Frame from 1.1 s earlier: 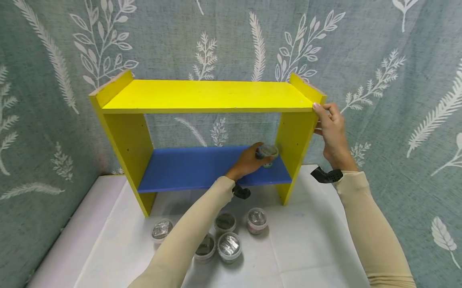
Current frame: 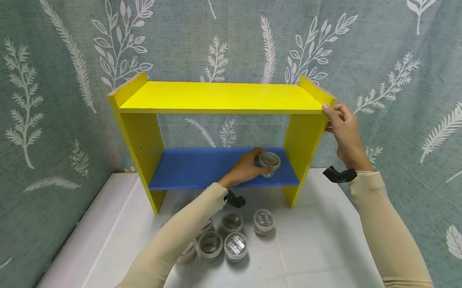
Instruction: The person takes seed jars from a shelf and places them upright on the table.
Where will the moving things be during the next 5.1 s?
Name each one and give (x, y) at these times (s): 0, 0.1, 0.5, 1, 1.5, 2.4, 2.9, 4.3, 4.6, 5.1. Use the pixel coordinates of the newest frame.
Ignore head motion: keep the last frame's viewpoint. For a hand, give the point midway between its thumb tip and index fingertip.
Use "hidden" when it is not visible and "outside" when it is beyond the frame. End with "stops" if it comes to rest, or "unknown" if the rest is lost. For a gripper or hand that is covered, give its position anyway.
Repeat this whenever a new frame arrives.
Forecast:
clear plastic seed jar with foil top: (269, 163) (269, 163) (268, 169) (267, 175) (263, 180) (257, 199) (257, 210) (262, 237) (263, 243) (264, 250)
left hand: (264, 159) (264, 160) (262, 166) (261, 172) (257, 178) (252, 196) (252, 207) (256, 236) (257, 242) (258, 250)

